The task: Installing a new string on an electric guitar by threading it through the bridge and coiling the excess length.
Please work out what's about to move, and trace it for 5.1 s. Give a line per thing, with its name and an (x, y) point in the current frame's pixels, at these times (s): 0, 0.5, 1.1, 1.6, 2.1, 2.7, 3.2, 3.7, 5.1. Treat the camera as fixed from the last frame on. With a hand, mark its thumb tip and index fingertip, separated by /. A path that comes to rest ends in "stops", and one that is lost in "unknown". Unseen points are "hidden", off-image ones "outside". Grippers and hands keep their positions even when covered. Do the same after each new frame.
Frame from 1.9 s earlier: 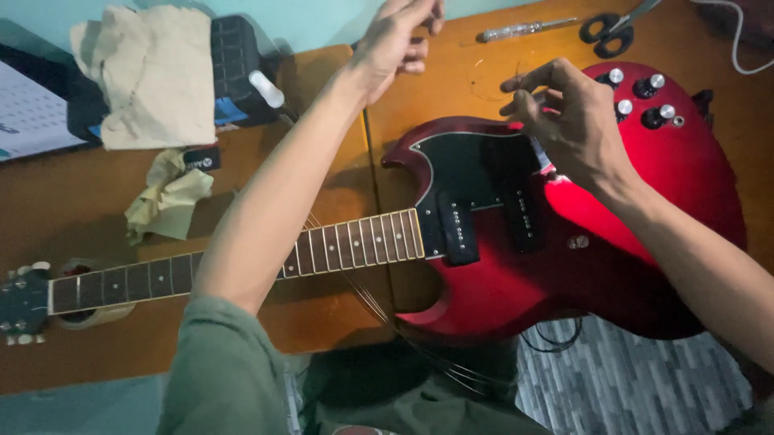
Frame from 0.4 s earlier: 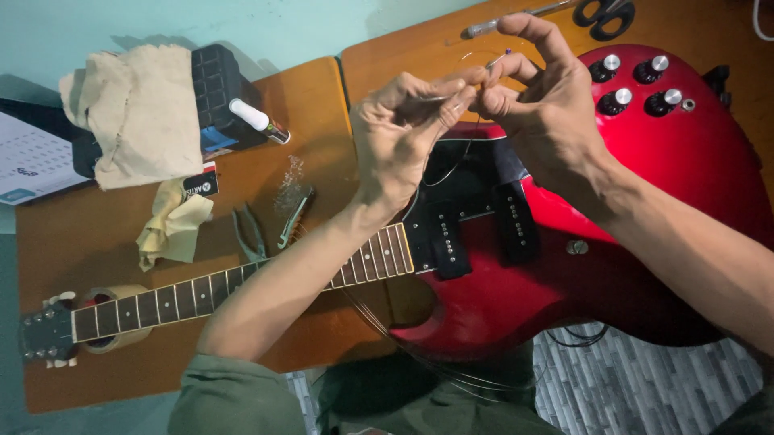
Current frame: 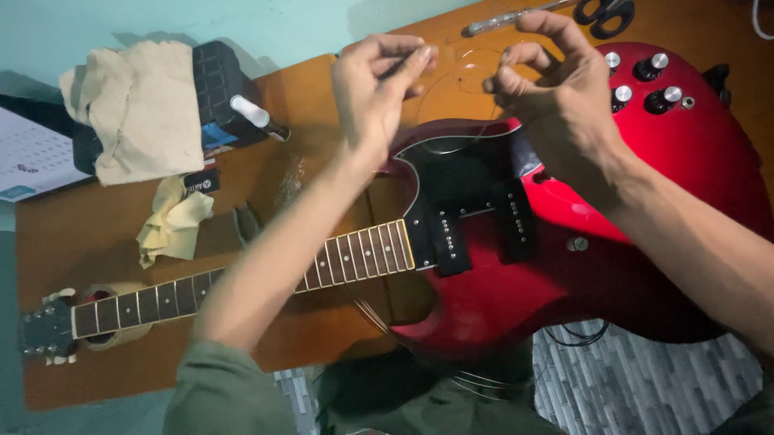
thin coiled guitar string: (460, 103) (449, 161) (396, 358) (360, 378) (361, 386) (354, 386) (356, 396) (359, 395) (330, 402)
left hand: (430, 53)/(424, 46) (436, 100)/(405, 140) (367, 373)/(375, 348) (322, 398)/(305, 397) (324, 408)/(312, 409) (329, 429)/(312, 386) (335, 433)/(333, 387) outside/(339, 397) (287, 415)/(324, 400)
right hand: (496, 77)/(521, 25) (487, 178)/(508, 157) (419, 337)/(410, 324) (409, 347)/(397, 347) (388, 379)/(390, 314) (390, 380)/(374, 345) (395, 384)/(380, 397) (422, 385)/(366, 373) (353, 409)/(342, 402)

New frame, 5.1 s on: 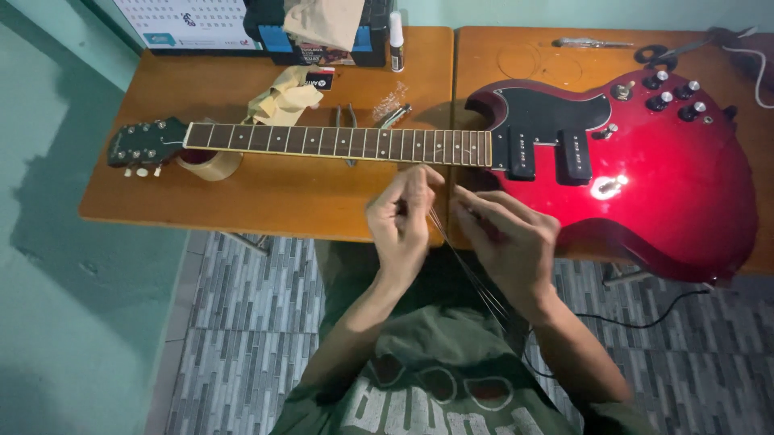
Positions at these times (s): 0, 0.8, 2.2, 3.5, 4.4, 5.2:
thin coiled guitar string: (447, 187) (463, 183) (441, 173) (443, 182) (448, 209) (432, 202)
left hand: (421, 176)/(445, 183) (431, 185)/(447, 210) (400, 167)/(421, 202) (405, 180)/(430, 211) (434, 194)/(448, 217) (413, 174)/(433, 192)
right hand: (454, 210)/(454, 193) (493, 159)/(487, 167) (465, 167)/(461, 176) (480, 173)/(464, 175) (457, 259)/(449, 199) (455, 242)/(439, 228)

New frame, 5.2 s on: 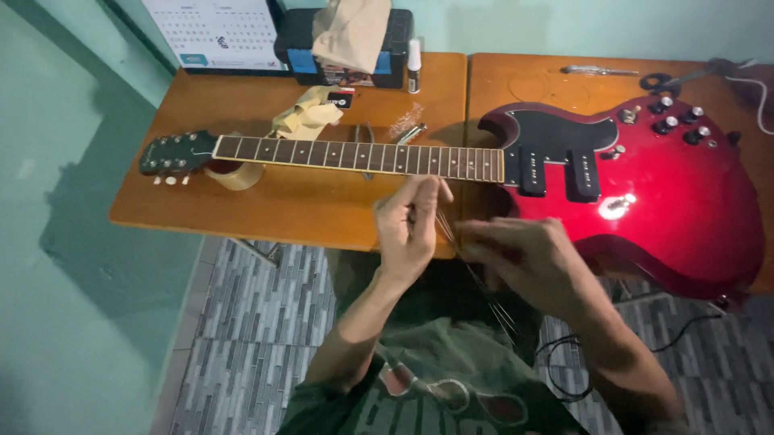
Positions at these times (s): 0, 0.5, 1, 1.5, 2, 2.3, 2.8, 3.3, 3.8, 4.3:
thin coiled guitar string: (450, 211) (449, 217) (466, 224) (457, 220) (462, 189) (469, 187) (457, 204) (448, 225) (447, 240) (457, 188)
left hand: (434, 185)/(451, 202) (423, 182)/(443, 205) (450, 211)/(477, 190) (458, 203)/(462, 163) (435, 181)/(450, 195) (422, 176)/(437, 176) (442, 179)/(467, 166) (430, 175)/(419, 116) (451, 208)/(464, 142) (388, 174)/(409, 200)
right hand: (472, 250)/(456, 237) (458, 279)/(441, 198) (468, 249)/(462, 248) (468, 239)/(458, 166) (487, 178)/(483, 158) (523, 191)/(517, 176) (468, 219)/(465, 166) (454, 248)/(448, 184) (474, 208)/(475, 218) (530, 177)/(531, 165)

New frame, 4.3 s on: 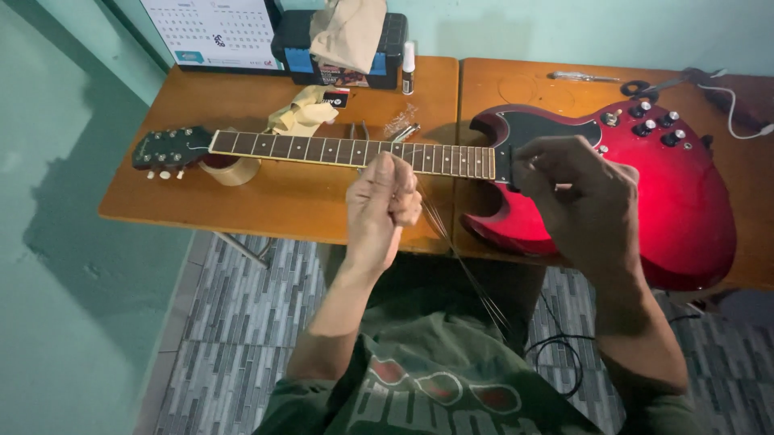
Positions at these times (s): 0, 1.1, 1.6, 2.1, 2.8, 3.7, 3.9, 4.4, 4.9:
thin coiled guitar string: (453, 179) (449, 226) (463, 220) (455, 235) (446, 225) (472, 213) (470, 221) (443, 242) (456, 184)
left hand: (388, 164)/(408, 190) (439, 193)/(439, 233) (438, 207)/(428, 244) (390, 214)/(380, 246) (420, 188)/(445, 219) (445, 198)/(444, 234) (443, 212)/(443, 249) (449, 214)/(437, 245) (385, 164)/(407, 195)
right hand: (523, 168)/(524, 156) (459, 251)/(445, 197) (519, 169)/(491, 196) (578, 237)/(570, 256) (459, 243)/(439, 214) (507, 201)/(488, 199) (539, 176)/(527, 188) (513, 250)/(500, 217) (517, 226)/(506, 212)

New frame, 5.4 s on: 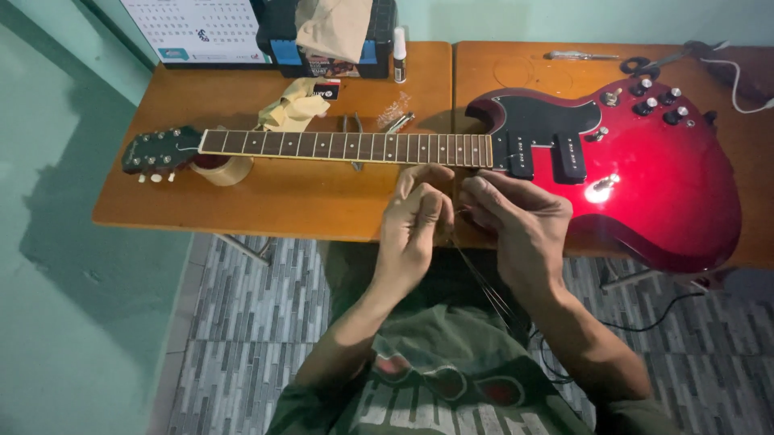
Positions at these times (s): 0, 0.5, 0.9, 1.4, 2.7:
thin coiled guitar string: (457, 208) (459, 209) (440, 208) (454, 181) (464, 222)
left hand: (438, 199)/(452, 230) (441, 192)/(441, 232) (407, 194)/(402, 225) (416, 179)/(426, 214) (436, 215)/(424, 239)
right hand: (473, 180)/(481, 170) (489, 186)/(471, 187) (600, 208)/(583, 202) (503, 183)/(496, 179) (489, 206)/(467, 215)

